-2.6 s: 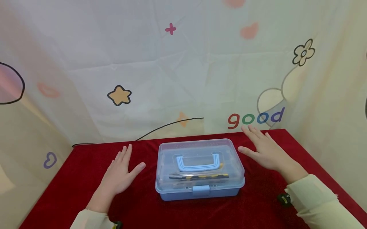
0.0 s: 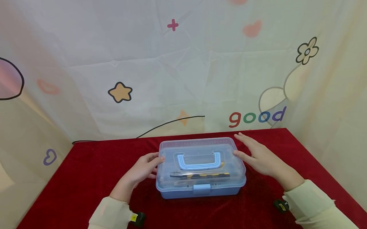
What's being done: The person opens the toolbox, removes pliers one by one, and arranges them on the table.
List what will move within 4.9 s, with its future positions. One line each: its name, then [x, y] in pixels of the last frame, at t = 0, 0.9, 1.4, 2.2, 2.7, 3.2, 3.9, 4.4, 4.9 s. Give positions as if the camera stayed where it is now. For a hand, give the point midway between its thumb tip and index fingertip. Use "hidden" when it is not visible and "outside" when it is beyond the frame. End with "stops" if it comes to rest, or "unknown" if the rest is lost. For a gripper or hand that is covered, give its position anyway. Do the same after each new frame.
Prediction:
right hand: [233, 142] [229, 145] [228, 146] [223, 149] [218, 155] [214, 165] [210, 185] [208, 190] [208, 187]

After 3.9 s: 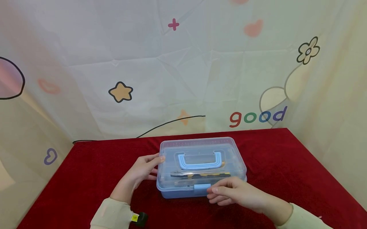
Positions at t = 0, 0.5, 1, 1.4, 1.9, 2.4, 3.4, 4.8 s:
right hand: [210, 185] [208, 190] [208, 187] [207, 186] [208, 185] [208, 184] [209, 184] [209, 193]

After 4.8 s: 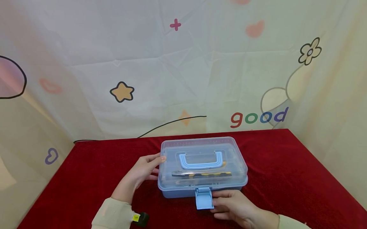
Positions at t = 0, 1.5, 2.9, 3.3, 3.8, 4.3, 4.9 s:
left hand: [168, 152] [168, 152] [168, 152] [164, 150] [164, 151] [168, 156] [176, 160]
right hand: [210, 194] [213, 194] [216, 183] [225, 164] [230, 148] [233, 147] [233, 154]

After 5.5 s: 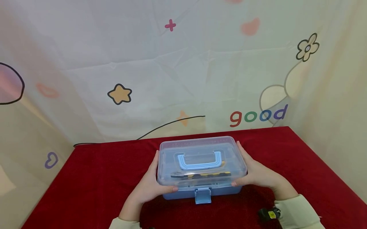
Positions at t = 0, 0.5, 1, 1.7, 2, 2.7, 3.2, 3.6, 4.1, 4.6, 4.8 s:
left hand: [174, 162] [170, 167] [170, 165] [168, 160] [167, 159] [164, 154] [163, 153] [162, 151] [162, 147] [162, 143] [162, 141]
right hand: [230, 156] [233, 163] [233, 163] [235, 158] [236, 155] [239, 149] [238, 146] [239, 145] [238, 141] [237, 137] [237, 135]

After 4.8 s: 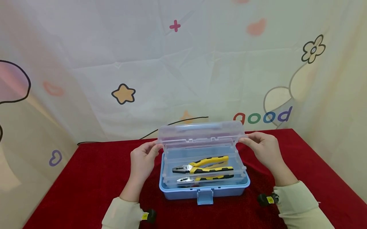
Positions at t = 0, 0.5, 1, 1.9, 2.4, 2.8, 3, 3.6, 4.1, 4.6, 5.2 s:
left hand: [165, 141] [166, 136] [165, 133] [166, 129] [166, 127] [165, 126] [163, 126] [163, 125] [162, 125] [164, 126] [166, 130]
right hand: [240, 136] [239, 132] [238, 129] [236, 125] [236, 123] [236, 123] [235, 121] [234, 117] [237, 117] [237, 121] [234, 126]

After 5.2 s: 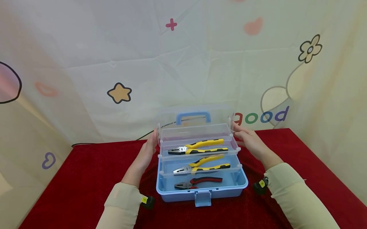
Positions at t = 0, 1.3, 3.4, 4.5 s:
left hand: [163, 129] [160, 133] [164, 142] [166, 154]
right hand: [231, 125] [228, 126] [224, 135] [228, 134]

